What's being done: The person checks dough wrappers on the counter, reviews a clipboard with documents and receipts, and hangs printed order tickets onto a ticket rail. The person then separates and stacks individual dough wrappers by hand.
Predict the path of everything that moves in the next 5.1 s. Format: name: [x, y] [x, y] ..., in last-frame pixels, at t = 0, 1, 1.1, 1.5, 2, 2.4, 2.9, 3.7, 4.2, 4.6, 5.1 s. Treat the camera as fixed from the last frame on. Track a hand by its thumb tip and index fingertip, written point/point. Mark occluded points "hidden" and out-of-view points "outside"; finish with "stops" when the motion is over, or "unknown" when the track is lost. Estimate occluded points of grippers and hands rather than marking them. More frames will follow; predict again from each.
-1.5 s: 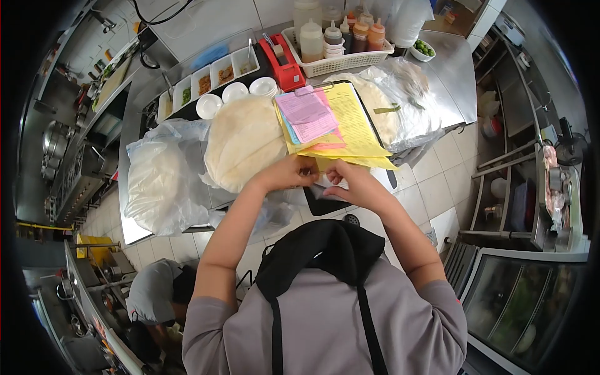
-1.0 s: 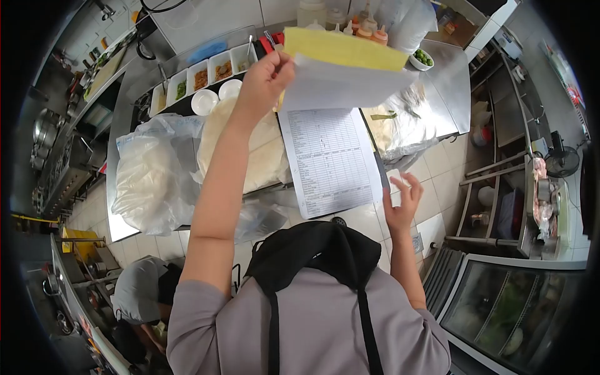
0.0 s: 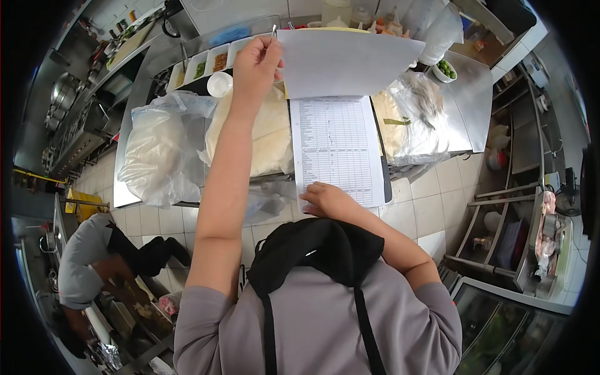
clipboard with colored papers: [336, 139] [344, 148] [346, 147] [340, 139] [337, 137] [368, 150] [398, 237] hidden hidden hidden hidden
left hand: [278, 43]/[282, 48] [320, 77]/[312, 71] [321, 73]/[309, 71] [306, 61]/[294, 64] [299, 57]/[292, 64] [269, 84]/[284, 88] [358, 249]/[354, 245] [364, 209]/[358, 208] [385, 203]/[381, 200] [431, 167]/[427, 160] [434, 128]/[430, 122]
right hand: [308, 211]/[303, 199] [330, 81]/[321, 75] [351, 94]/[344, 86] [367, 220]/[366, 224] [363, 201]/[358, 191] [393, 215]/[387, 202] [403, 278]/[402, 267] [403, 147]/[397, 144] [453, 177]/[452, 178] unknown

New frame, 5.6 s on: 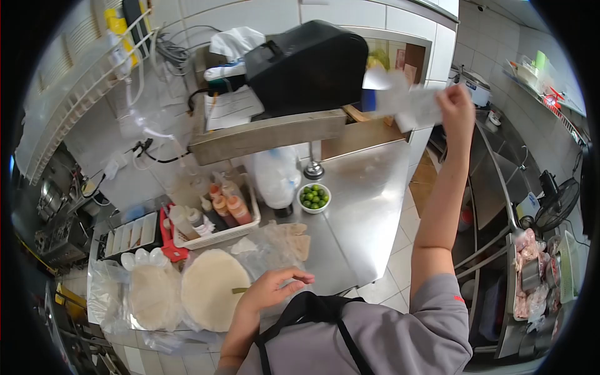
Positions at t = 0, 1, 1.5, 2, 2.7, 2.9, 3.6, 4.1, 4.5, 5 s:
printed order ticket: [431, 105] [368, 209] [375, 198] [342, 137] [318, 141] stops
printed order ticket: [411, 111] [351, 219] [366, 204] [367, 207] [371, 193] [375, 194] [379, 181] [348, 7] [373, 8] hidden
printed order ticket: [392, 97] [329, 236] [349, 223] [353, 220] [358, 205] [363, 201] [357, 204] [362, 200] [366, 203] [378, 198]
printed order ticket: [377, 81] [316, 259] [331, 245] [343, 230] [347, 212] [350, 208] [346, 209] [349, 204] [352, 201] [355, 196]
left hand: [302, 285]/[310, 278] [325, 228]/[320, 226] [355, 216]/[353, 204] [370, 215]/[366, 203] [374, 199]/[354, 189] [377, 196]/[359, 182] [363, 206]/[358, 195] [373, 208]/[353, 192] [360, 205]/[354, 192] [377, 206]/[370, 189]
right hand: [438, 92]/[443, 96] [358, 204]/[356, 203] [368, 195]/[368, 193] [350, 135]/[352, 137] [351, 184]/[346, 184] [361, 198]/[354, 194] [374, 176]/[372, 174] [355, 5]/[356, 1] [384, 32]/[385, 30] [374, 192]/[367, 186]

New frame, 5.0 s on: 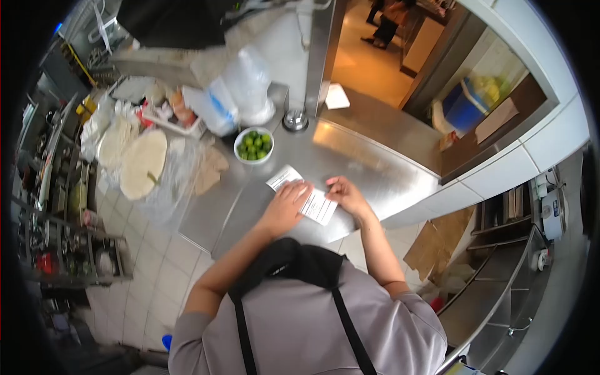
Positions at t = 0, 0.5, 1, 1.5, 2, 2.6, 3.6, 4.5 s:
printed order ticket: [319, 206] [323, 213] [304, 194] [147, 267] [99, 271] [52, 213] hidden hidden
printed order ticket: [285, 180] [280, 184] [263, 206] [137, 255] [92, 265] [46, 206] [57, 127] [65, 121]
left hand: [302, 213]/[310, 188] [292, 194]/[295, 184] [265, 215]/[253, 188] [138, 268]/[121, 242] [87, 267]/[86, 264] [47, 217]/[43, 215] unknown
right hand: [327, 196]/[327, 184] [336, 210]/[334, 204] [319, 199]/[311, 190] [146, 255]/[143, 250] [98, 266]/[100, 264] [50, 207]/[51, 208] [58, 126]/[57, 124] [66, 120]/[66, 118]

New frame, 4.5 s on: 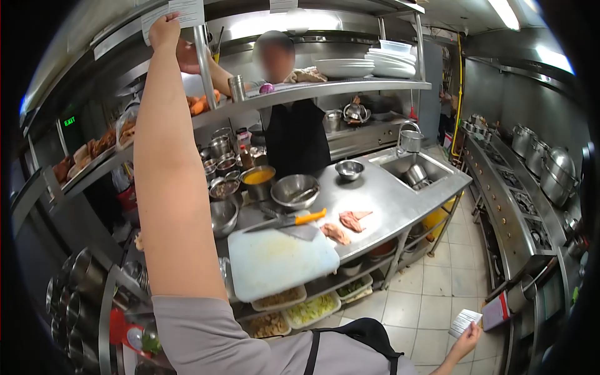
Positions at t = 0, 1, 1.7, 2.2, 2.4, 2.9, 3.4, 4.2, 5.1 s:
printed order ticket: [186, 12] [147, 25] hidden hidden hidden hidden hidden hidden hidden
printed order ticket: [465, 323] [487, 321] hidden hidden hidden hidden hidden hidden hidden
left hand: [173, 18]/[177, 15] [167, 5]/[164, 12] [477, 252]/[490, 220] [560, 296]/[561, 297] unknown
right hand: [468, 331]/[472, 323] [489, 325]/[493, 321] unknown

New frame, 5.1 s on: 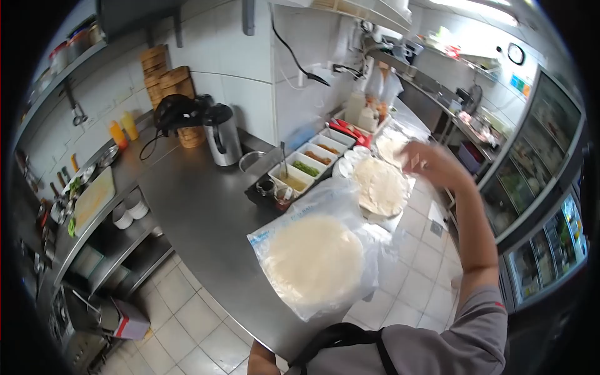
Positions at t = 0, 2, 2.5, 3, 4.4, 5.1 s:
round white plate: hidden [220, 316] [222, 276] [209, 236] [223, 221] [223, 221]
white paper napkin: hidden hidden [222, 274] [206, 235] [226, 218] [226, 218]
left hand: [268, 313]/[260, 310] [195, 332]/[191, 323] [205, 289]/[202, 287] [197, 249]/[195, 252] [397, 172]/[393, 168] [390, 163]/[382, 165]
right hand: [408, 170]/[410, 164] [188, 49]/[188, 47] [239, 301]/[236, 297] outside [466, 203]/[468, 212] [387, 164]/[385, 159]

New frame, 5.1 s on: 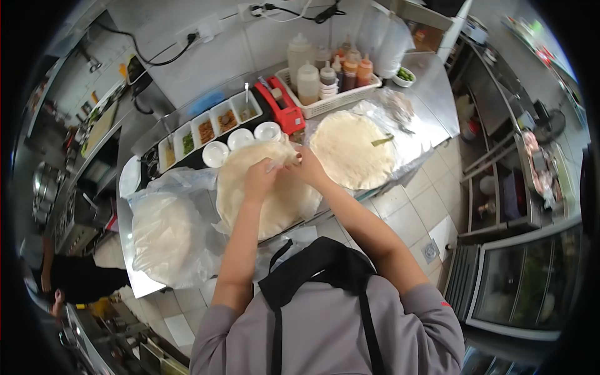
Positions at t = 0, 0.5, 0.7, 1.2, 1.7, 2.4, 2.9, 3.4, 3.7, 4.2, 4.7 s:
thin round dough wrapper: [267, 187] [268, 186] [271, 185] [278, 191] [254, 177] [156, 259] [349, 153] [349, 148] [353, 143] stops
left hand: [281, 165]/[271, 164] [260, 162]/[252, 172] [272, 162]/[261, 167] [280, 151]/[267, 161] [217, 168]/[214, 178] [95, 229]/[100, 230] [321, 135]/[313, 135] [315, 184]/[304, 180] [303, 189]/[300, 186] [296, 179]/[289, 181] [286, 182]/[289, 186]
right hand: [288, 163]/[296, 154] [290, 164]/[300, 163] [283, 153]/[286, 152] [279, 155]/[274, 157] [303, 145]/[301, 148] [294, 158]/[294, 156] [365, 143]/[349, 132] [369, 121]/[368, 110] [319, 157]/[316, 159] [300, 178]/[297, 184] [301, 171]/[300, 173]

